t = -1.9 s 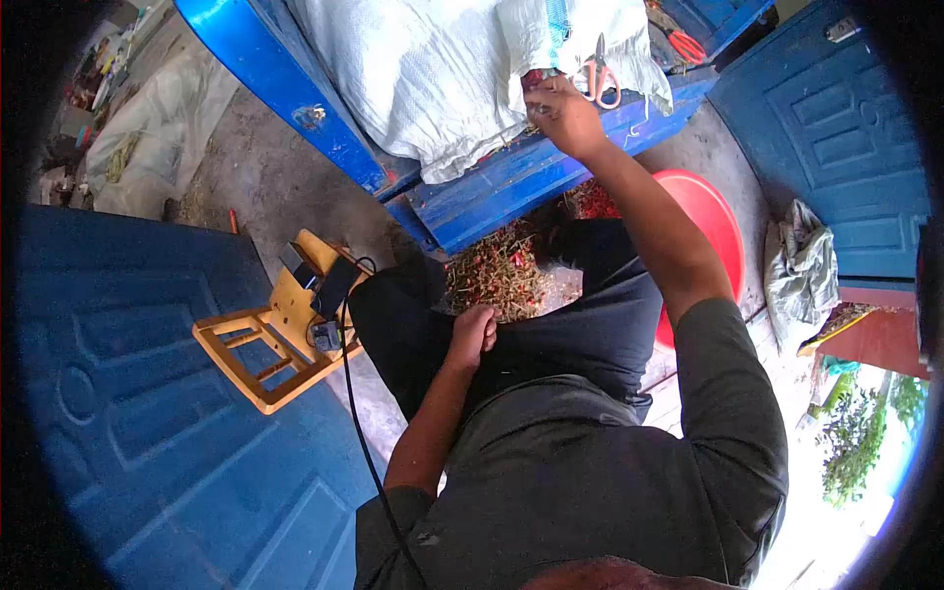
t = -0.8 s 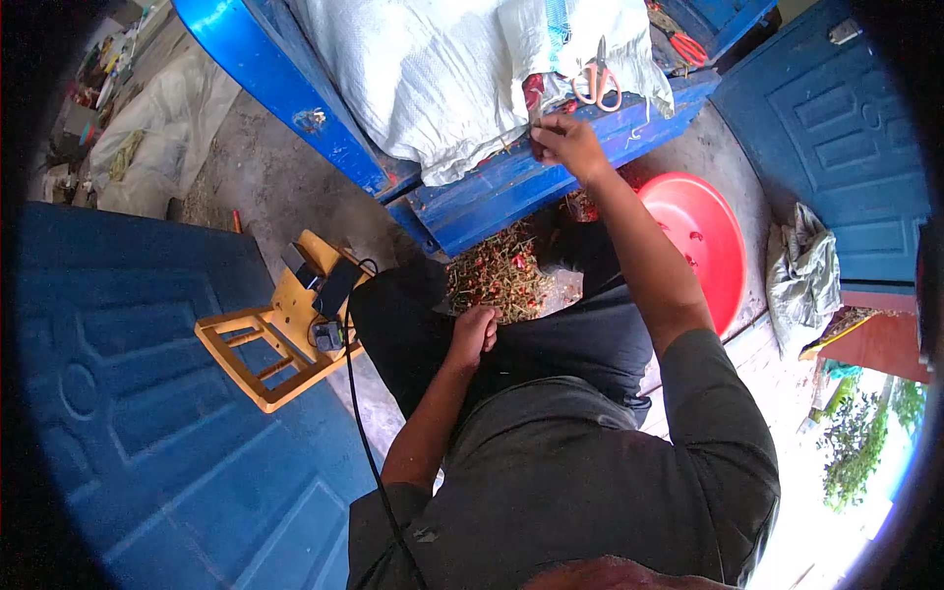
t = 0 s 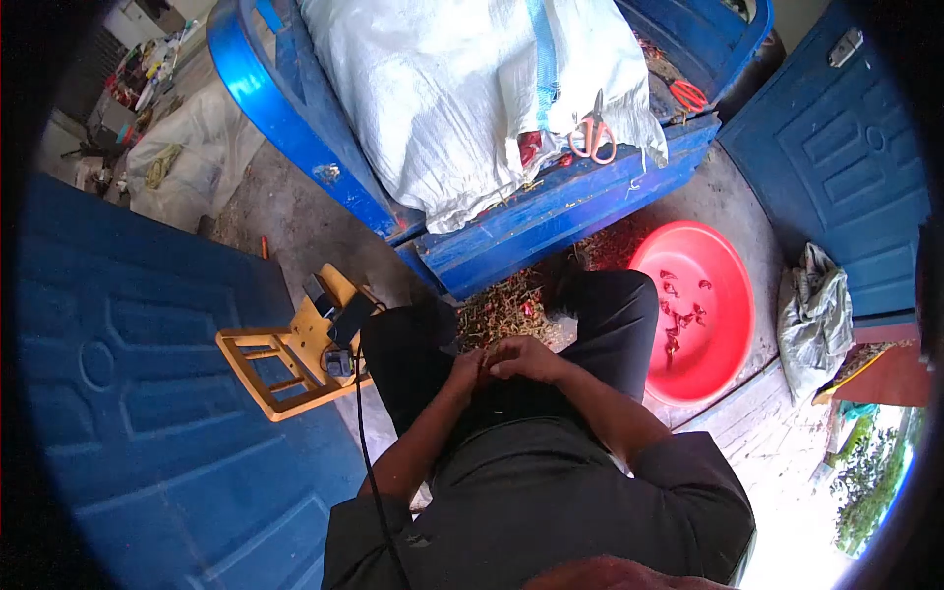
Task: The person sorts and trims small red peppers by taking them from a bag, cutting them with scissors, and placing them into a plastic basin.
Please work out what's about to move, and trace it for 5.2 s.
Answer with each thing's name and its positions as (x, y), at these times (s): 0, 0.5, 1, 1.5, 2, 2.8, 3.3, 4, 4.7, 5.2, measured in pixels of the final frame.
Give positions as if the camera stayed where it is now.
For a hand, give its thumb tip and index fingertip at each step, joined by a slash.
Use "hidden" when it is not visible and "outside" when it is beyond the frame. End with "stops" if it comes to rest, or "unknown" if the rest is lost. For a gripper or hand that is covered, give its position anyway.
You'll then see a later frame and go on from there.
dried red pepper: (484, 375) (488, 372) (493, 365) (494, 365) (514, 340) (479, 352) (500, 347) hidden hidden hidden
dried red pepper: hidden hidden hidden hidden hidden hidden hidden (527, 145) (551, 172) (662, 235)
left hand: (483, 349)/(494, 354) (486, 353)/(494, 363) (493, 348)/(494, 360) (494, 350)/(496, 360) (513, 324)/(514, 334) (478, 329)/(481, 337) (499, 337)/(498, 348) (486, 340)/(492, 344) (486, 340)/(490, 345) (498, 337)/(499, 343)
right hand: (496, 370)/(495, 364) (494, 369)/(497, 359) (505, 339)/(500, 342) (500, 337)/(499, 346) (528, 312)/(535, 316) (523, 333)/(533, 325) (513, 328)/(511, 325) (538, 166)/(555, 157) (556, 169)/(559, 167) (652, 229)/(659, 223)

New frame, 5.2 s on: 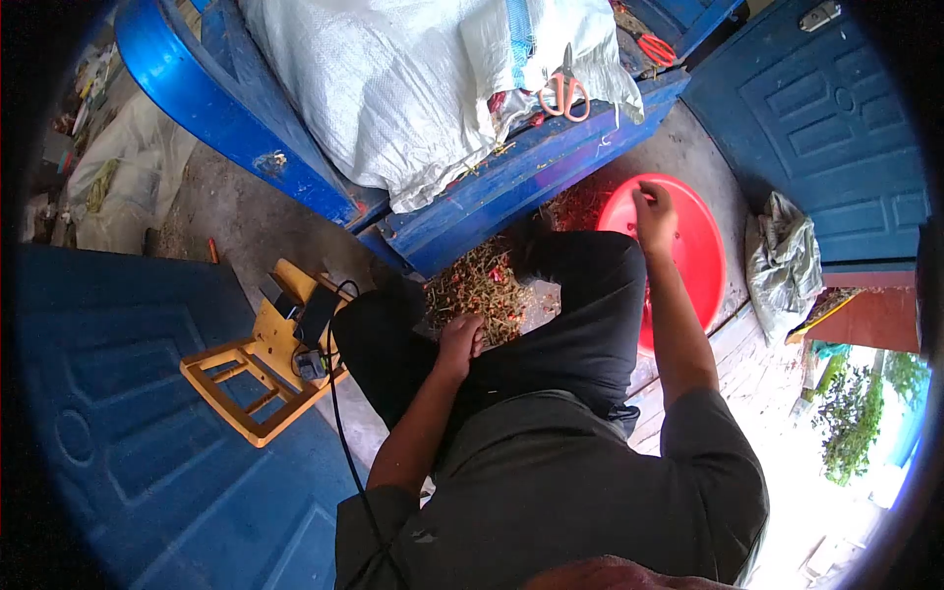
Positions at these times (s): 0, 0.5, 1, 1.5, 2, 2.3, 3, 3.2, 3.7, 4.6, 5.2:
dried red pepper: hidden hidden (512, 213) (464, 346) (474, 324) (471, 329) (472, 329) (476, 326) (479, 326) (482, 340) (476, 337)
left hand: (480, 317)/(482, 323) (464, 322)/(468, 326) (473, 320)/(477, 326) (459, 320)/(468, 321) (471, 313)/(480, 321) (468, 316)/(472, 320) (472, 320)/(474, 319) (475, 317)/(479, 318) (478, 321)/(482, 319) (481, 337)/(490, 335) (474, 332)/(479, 326)
right hand: (635, 190)/(641, 182) (493, 101)/(507, 100) (523, 208)/(522, 201) (472, 358)/(468, 344) (477, 318)/(487, 308) (475, 312)/(476, 318) (481, 320)/(489, 315) (487, 302)/(485, 311) (489, 315)/(496, 311) (492, 343)/(481, 333) (485, 332)/(483, 330)

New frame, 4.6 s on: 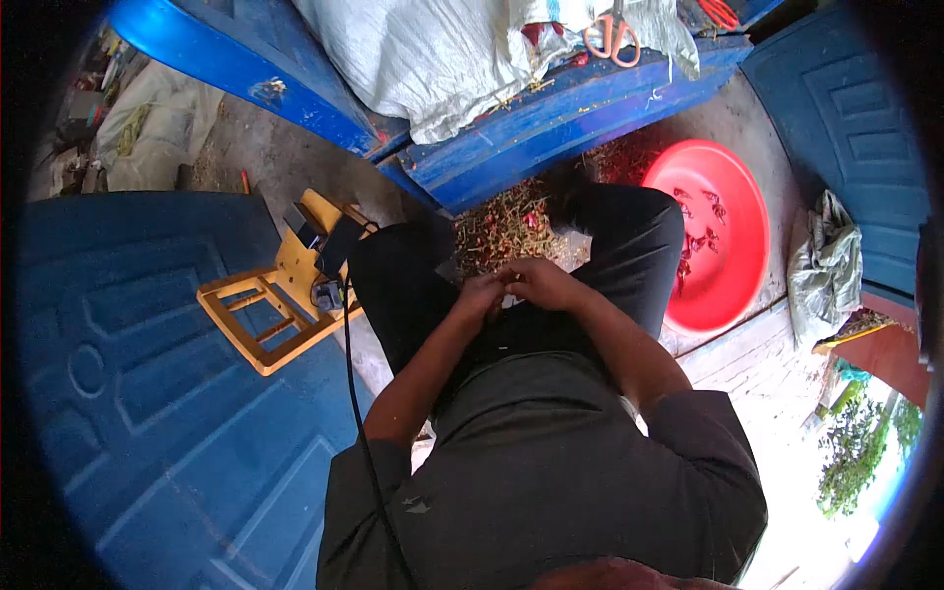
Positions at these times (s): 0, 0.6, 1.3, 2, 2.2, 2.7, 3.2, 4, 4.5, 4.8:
dried red pepper: (501, 286) (494, 281) (486, 274) (495, 267) (502, 259) (506, 244) (511, 243) (493, 240) stops
left hand: (501, 282)/(511, 281) (492, 276)/(499, 271) (480, 260)/(493, 259) (489, 259)/(494, 261) (496, 253)/(503, 254) (501, 242)/(508, 243) (504, 245)/(512, 242) (486, 244)/(489, 237) (497, 245)/(498, 242) (493, 250)/(497, 245)
right hand: (510, 290)/(501, 278) (504, 278)/(503, 275) (495, 275)/(491, 255) (505, 259)/(503, 261) (512, 248)/(511, 252) (518, 239)/(524, 236) (525, 227)/(521, 237) (522, 247)/(519, 228) (508, 247)/(506, 235) (580, 119)/(586, 114)

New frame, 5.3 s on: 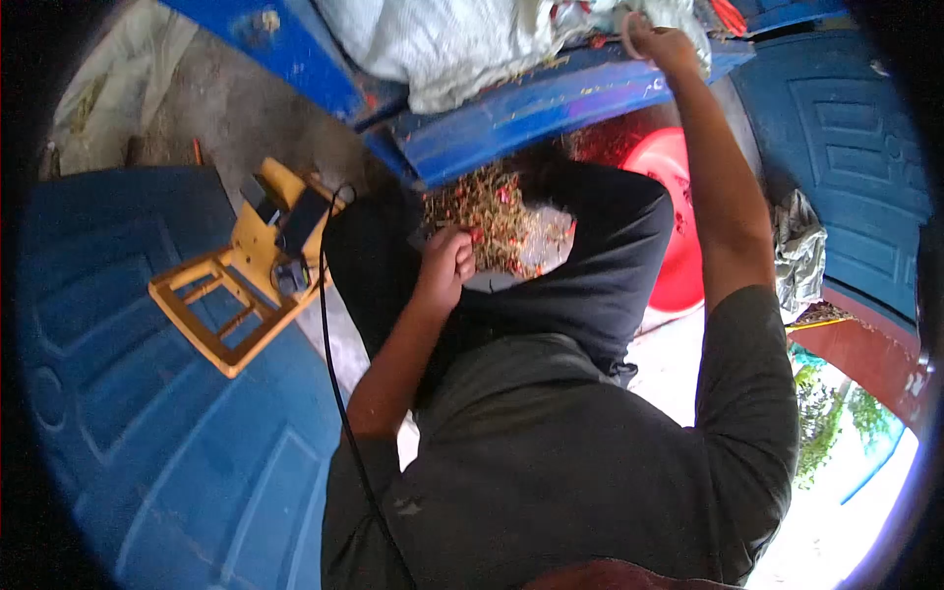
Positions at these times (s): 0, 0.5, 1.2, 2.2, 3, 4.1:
pink-handled scissors: (636, 29) (555, 264) (536, 265) (534, 266) (531, 267) (524, 265)
right hand: (632, 32)/(643, 43) (549, 280)/(553, 260) (537, 281)/(547, 254) (541, 278)/(555, 266) (527, 279)/(543, 266) (510, 280)/(535, 265)

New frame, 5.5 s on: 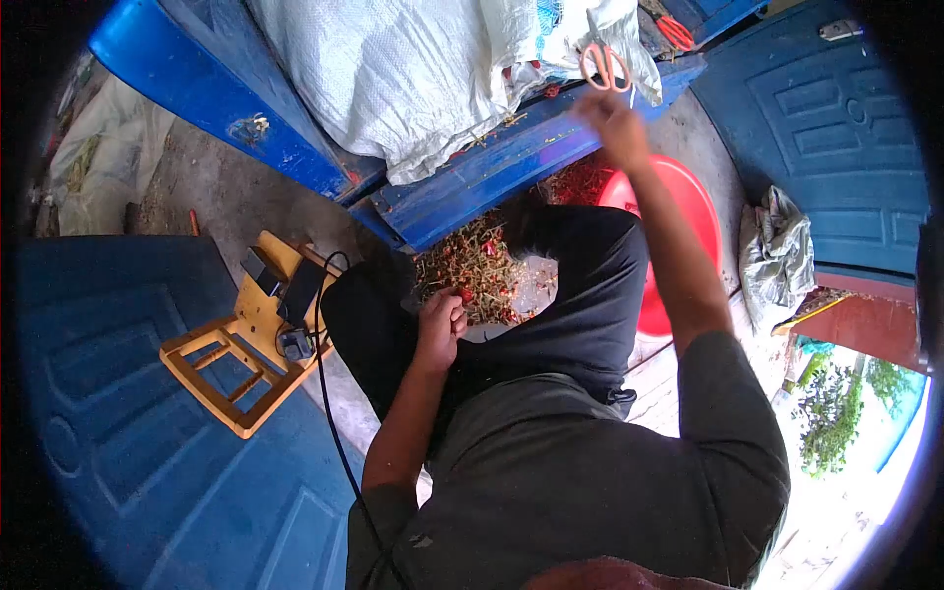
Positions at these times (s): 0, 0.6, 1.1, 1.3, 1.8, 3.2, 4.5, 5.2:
dried red pepper: (462, 295) (488, 297) hidden hidden hidden hidden hidden hidden
dried red pepper: hidden hidden hidden hidden hidden (525, 117) (465, 329) (467, 319)
left hand: (457, 299)/(460, 294) (480, 306)/(485, 299) (475, 308)/(479, 303) (461, 312)/(467, 307) (467, 307)/(471, 302) (464, 307)/(468, 304) (456, 300)/(468, 300) (462, 294)/(470, 290)
right hand: (581, 110)/(583, 106) (510, 301)/(508, 287) (620, 178)/(631, 154) (524, 81)/(547, 58) (526, 64)/(537, 65) (528, 99)/(527, 102) (470, 326)/(466, 318) (473, 300)/(477, 295)

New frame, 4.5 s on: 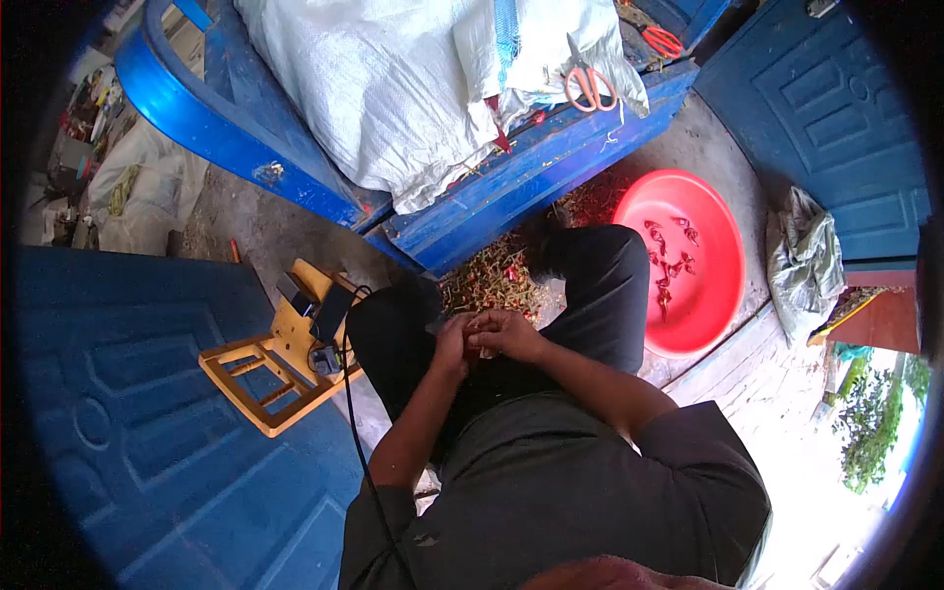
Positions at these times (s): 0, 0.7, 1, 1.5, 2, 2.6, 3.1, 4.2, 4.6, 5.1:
pink-handled scissors: (584, 78) (584, 78) (584, 78) (584, 78) (584, 78) (584, 78) (586, 83) (522, 318) stops
dried red pepper: (472, 342) (475, 333) (476, 329) (480, 329) (477, 321) (479, 315) (473, 324) stops
right hand: (474, 338)/(471, 331) (480, 316)/(485, 312) (478, 310)/(480, 302) (482, 310)/(484, 306) (487, 305)/(487, 299) (525, 227)/(532, 215) (582, 79)/(602, 87) (522, 343)/(525, 325) (520, 339)/(527, 325) (521, 330)/(532, 327)

